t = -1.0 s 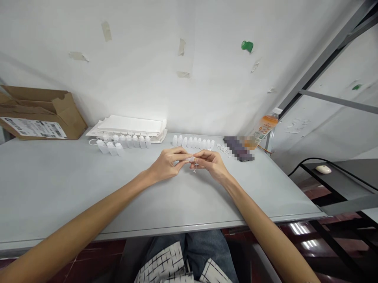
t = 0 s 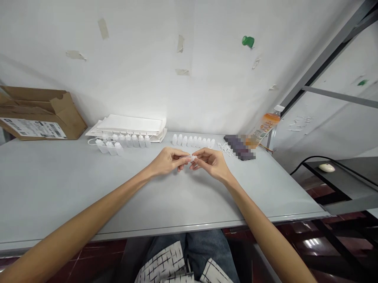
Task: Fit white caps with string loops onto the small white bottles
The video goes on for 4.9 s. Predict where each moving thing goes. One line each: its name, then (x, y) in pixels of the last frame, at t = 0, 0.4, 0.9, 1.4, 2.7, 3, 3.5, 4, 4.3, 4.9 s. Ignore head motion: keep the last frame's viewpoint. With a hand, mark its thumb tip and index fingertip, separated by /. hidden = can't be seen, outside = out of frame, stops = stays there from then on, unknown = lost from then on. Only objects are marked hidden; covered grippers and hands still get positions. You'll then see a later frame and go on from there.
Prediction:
small white plastic bottle: (190, 159) (188, 159) (188, 156) (188, 157) (188, 154) (188, 155) (191, 164) (190, 157) (190, 158) (183, 154)
left hand: (192, 159)/(194, 164) (190, 160)/(192, 162) (191, 156)/(193, 154) (191, 157)/(193, 159) (189, 157)/(194, 152) (191, 156)/(193, 153) (191, 165)/(196, 165) (184, 163)/(191, 166) (184, 163)/(189, 166) (186, 155)/(190, 146)
right hand: (193, 160)/(192, 158) (191, 159)/(193, 158) (194, 156)/(194, 154) (192, 158)/(192, 158) (194, 155)/(194, 150) (193, 156)/(191, 152) (192, 156)/(195, 161) (196, 151)/(193, 154) (194, 154)/(193, 156) (219, 140)/(220, 139)

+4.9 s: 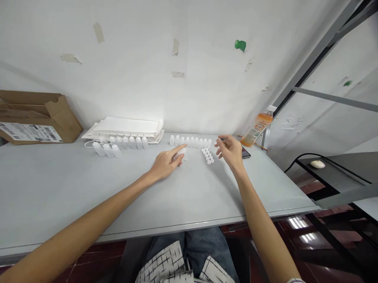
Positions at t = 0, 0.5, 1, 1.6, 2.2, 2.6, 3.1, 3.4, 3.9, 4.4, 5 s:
small white plastic bottle: (180, 155) (179, 155) (184, 158) (187, 159) (186, 160) (185, 161) (184, 160) (185, 161) (182, 159) stops
white bottle cap: (209, 163) (208, 162) (202, 152) (192, 156) (191, 158) (190, 159) (188, 159) (191, 161) (187, 160) stops
left hand: (184, 155)/(187, 147) (183, 157)/(183, 151) (187, 162)/(188, 156) (191, 165)/(188, 157) (191, 159)/(192, 160) (189, 157)/(187, 158) (186, 156)/(184, 158) (186, 156)/(184, 159) (183, 154)/(182, 158) stops
right hand: (215, 140)/(216, 139) (209, 158)/(210, 161) (205, 147)/(206, 152) (194, 154)/(192, 157) (192, 159)/(191, 157) (189, 159)/(190, 158) (188, 155)/(192, 166) (189, 153)/(189, 163) (188, 155)/(190, 167) (185, 159)/(187, 167) (185, 158)/(187, 167)

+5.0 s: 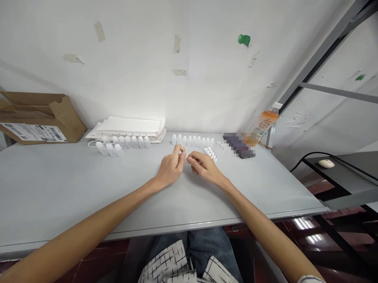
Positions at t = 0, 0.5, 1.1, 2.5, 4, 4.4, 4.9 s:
small white plastic bottle: (184, 159) (184, 160) (187, 167) (185, 155) stops
white bottle cap: (188, 160) (188, 159) (191, 171) (190, 154) (189, 157) (189, 159) (189, 156)
left hand: (185, 153)/(184, 155) (189, 153)/(186, 157) (189, 163)/(189, 165) (186, 151)/(185, 163) (186, 154)/(185, 164) (186, 156)/(187, 165) (186, 152)/(183, 163)
right hand: (188, 158)/(190, 166) (189, 157)/(194, 170) (194, 152)/(192, 153) (199, 149)/(194, 152) (193, 154)/(189, 158) (192, 156)/(189, 161) (194, 153)/(190, 156)

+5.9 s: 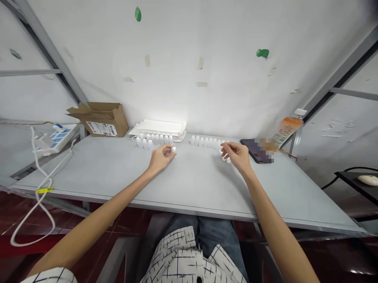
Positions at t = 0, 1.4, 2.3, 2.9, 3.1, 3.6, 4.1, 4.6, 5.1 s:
small white plastic bottle: (171, 149) (158, 147) stops
white bottle cap: (174, 149) (157, 143) stops
small white plastic bottle: (223, 143) (223, 143) (234, 139) (199, 152) stops
small white tip with string loop: hidden hidden hidden hidden hidden (236, 147) (223, 146) (205, 156) (203, 154)
left hand: (177, 152)/(174, 148) (179, 159)/(168, 169) (197, 157)/(190, 164) (200, 157)/(198, 158) (199, 159)/(200, 156) (200, 162)/(201, 158) (200, 160)/(201, 157) (199, 158)/(203, 155) (198, 159)/(201, 153)
right hand: (223, 144)/(221, 147) (241, 142)/(238, 140) (234, 139)/(234, 139) (209, 150)/(208, 150) (235, 143)/(233, 142) (234, 143)/(232, 144) (225, 138)/(224, 140) (203, 153)/(201, 156) (203, 153)/(201, 154)

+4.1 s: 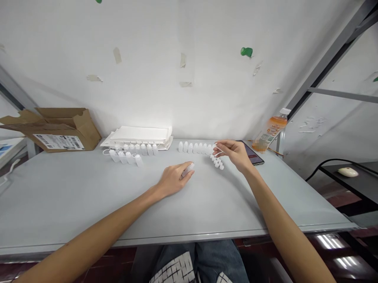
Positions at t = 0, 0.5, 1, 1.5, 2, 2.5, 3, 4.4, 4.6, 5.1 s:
small white plastic bottle: (189, 168) (191, 167) (189, 167) (188, 167) (187, 168) (188, 169) (188, 168) (189, 163) (189, 166) (190, 160)
small white tip with string loop: (216, 153) (196, 167) (194, 165) (193, 166) (193, 166) (193, 167) (194, 166) (194, 162) (195, 166) (195, 159)
left hand: (191, 171)/(192, 166) (191, 169)/(195, 164) (190, 170)/(192, 162) (190, 171)/(191, 159) (190, 172)/(190, 163) (191, 173)/(190, 163) (188, 172)/(190, 165) (190, 166)/(192, 164) (191, 168)/(194, 163) (190, 163)/(191, 157)
right hand: (217, 144)/(215, 145) (195, 164)/(193, 167) (194, 164)/(192, 164) (193, 166)/(190, 165) (192, 166)/(191, 166) (193, 168)/(192, 168) (192, 168)/(188, 166) (195, 163)/(194, 163) (195, 163)/(196, 165) (198, 159)/(193, 159)

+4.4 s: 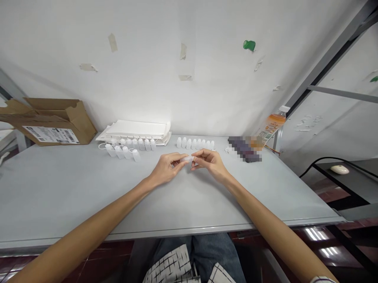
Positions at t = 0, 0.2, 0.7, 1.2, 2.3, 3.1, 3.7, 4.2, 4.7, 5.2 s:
white bottle cap: hidden hidden hidden hidden hidden hidden (219, 163) (222, 163) (205, 155) (190, 164)
left hand: (189, 161)/(191, 159) (190, 163)/(192, 159) (188, 159)/(190, 152) (189, 162)/(192, 157) (190, 159)/(190, 156) (189, 164)/(191, 160) (189, 163)/(186, 159) (192, 163)/(188, 160) (188, 156)/(186, 162) (185, 155)/(184, 163)
right hand: (194, 159)/(193, 158) (193, 159)/(195, 161) (196, 155)/(192, 155) (194, 159)/(193, 159) (193, 158)/(191, 156) (191, 159)/(190, 158) (220, 156)/(225, 160) (223, 164)/(223, 165) (208, 153)/(208, 156) (191, 166)/(193, 165)

